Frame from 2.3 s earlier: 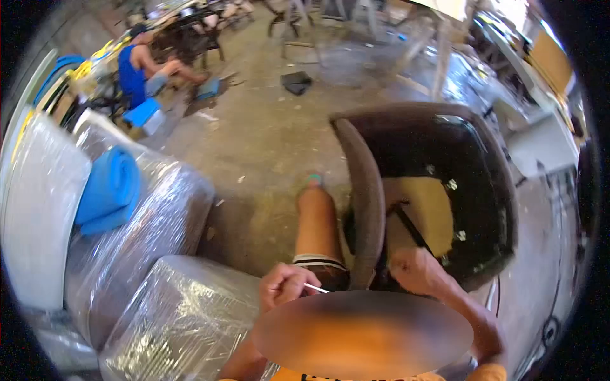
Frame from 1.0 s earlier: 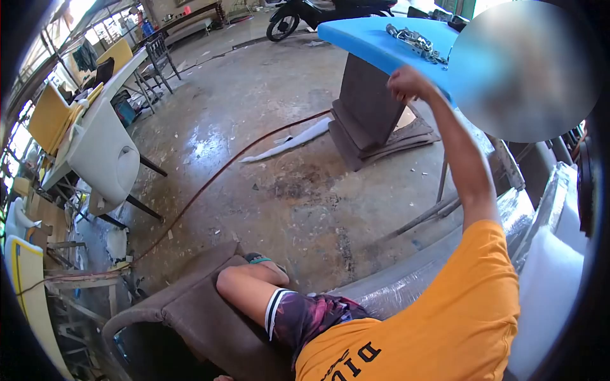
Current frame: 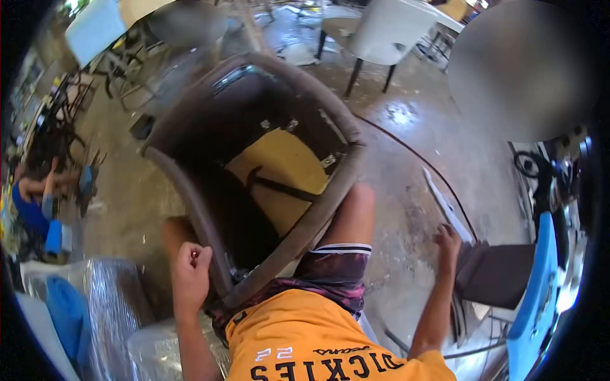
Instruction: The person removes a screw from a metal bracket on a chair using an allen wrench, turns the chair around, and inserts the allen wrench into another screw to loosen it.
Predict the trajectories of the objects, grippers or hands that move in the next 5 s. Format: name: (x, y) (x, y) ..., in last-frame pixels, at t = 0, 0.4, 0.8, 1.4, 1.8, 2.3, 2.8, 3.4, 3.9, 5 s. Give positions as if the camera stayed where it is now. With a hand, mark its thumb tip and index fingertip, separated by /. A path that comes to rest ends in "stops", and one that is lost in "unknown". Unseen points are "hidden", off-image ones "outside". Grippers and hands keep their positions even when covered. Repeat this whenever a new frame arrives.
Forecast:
brown upholstered chair: (255, 171) (248, 173) (253, 189) (252, 166) (244, 161) (249, 153) (237, 154) (246, 165) (248, 161) (250, 156)
left hand: (205, 249)/(203, 256) (236, 267)/(211, 266) (234, 262)/(207, 257) (235, 260)/(214, 259) (229, 261)/(210, 265) (233, 257)/(210, 260) (230, 255)/(210, 263) (229, 256)/(213, 266) (226, 255)/(211, 266) (218, 279)/(224, 284)
right hand: (442, 227)/(439, 226) (328, 107)/(333, 94) (322, 111)/(324, 84) (313, 104)/(319, 80) (314, 102)/(310, 74) (316, 99)/(305, 70) (315, 93)/(289, 72) (315, 102)/(293, 87) (280, 81)/(265, 73) (250, 40)/(258, 63)

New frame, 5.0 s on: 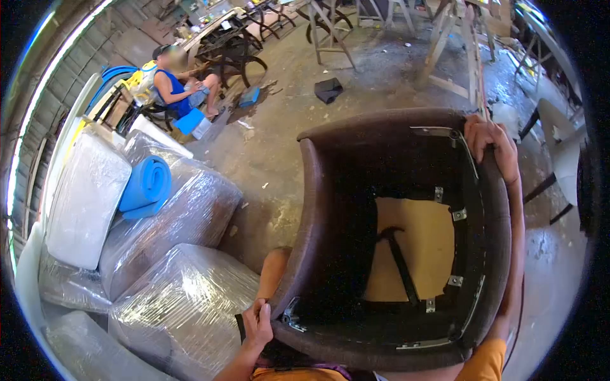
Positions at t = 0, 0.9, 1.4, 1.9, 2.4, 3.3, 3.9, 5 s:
brown upholstered chair: (396, 238) (428, 291) (427, 315) (427, 303) (449, 289) (449, 289) (433, 297) (388, 290)
silver allen wrench: hidden hidden hidden hidden (297, 363) (316, 349) (326, 341) (328, 291)
left hand: (265, 305)/(268, 308) (277, 268)/(284, 268) (301, 247)/(308, 249) (220, 337)/(240, 329) outside unknown
right hand: (491, 117)/(481, 154) (558, 210)/(536, 243) unknown

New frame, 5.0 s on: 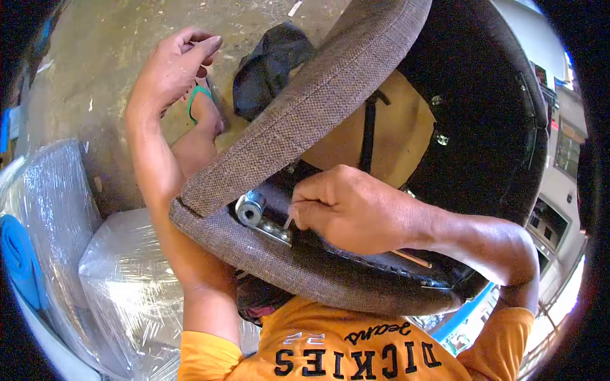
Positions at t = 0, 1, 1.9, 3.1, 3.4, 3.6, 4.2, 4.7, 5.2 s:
silver allen wrench: (289, 221) (291, 228) hidden hidden hidden (289, 230) (310, 216) (307, 212) (317, 213)
left hand: (216, 40)/(214, 41) (213, 39)/(209, 41) (215, 39)/(210, 42) (236, 42)/(231, 44) (236, 41)/(230, 42) (233, 43)/(226, 44) (237, 45)/(230, 46) (250, 49)/(245, 53) (237, 49)/(231, 51)
right hand: (296, 212)/(304, 220) (297, 220)/(314, 224) (287, 222)/(305, 231) (285, 223)/(305, 233) (283, 221)/(302, 230) (289, 223)/(302, 227) (319, 229)/(330, 244) (311, 225)/(324, 229) (356, 238)/(359, 226)

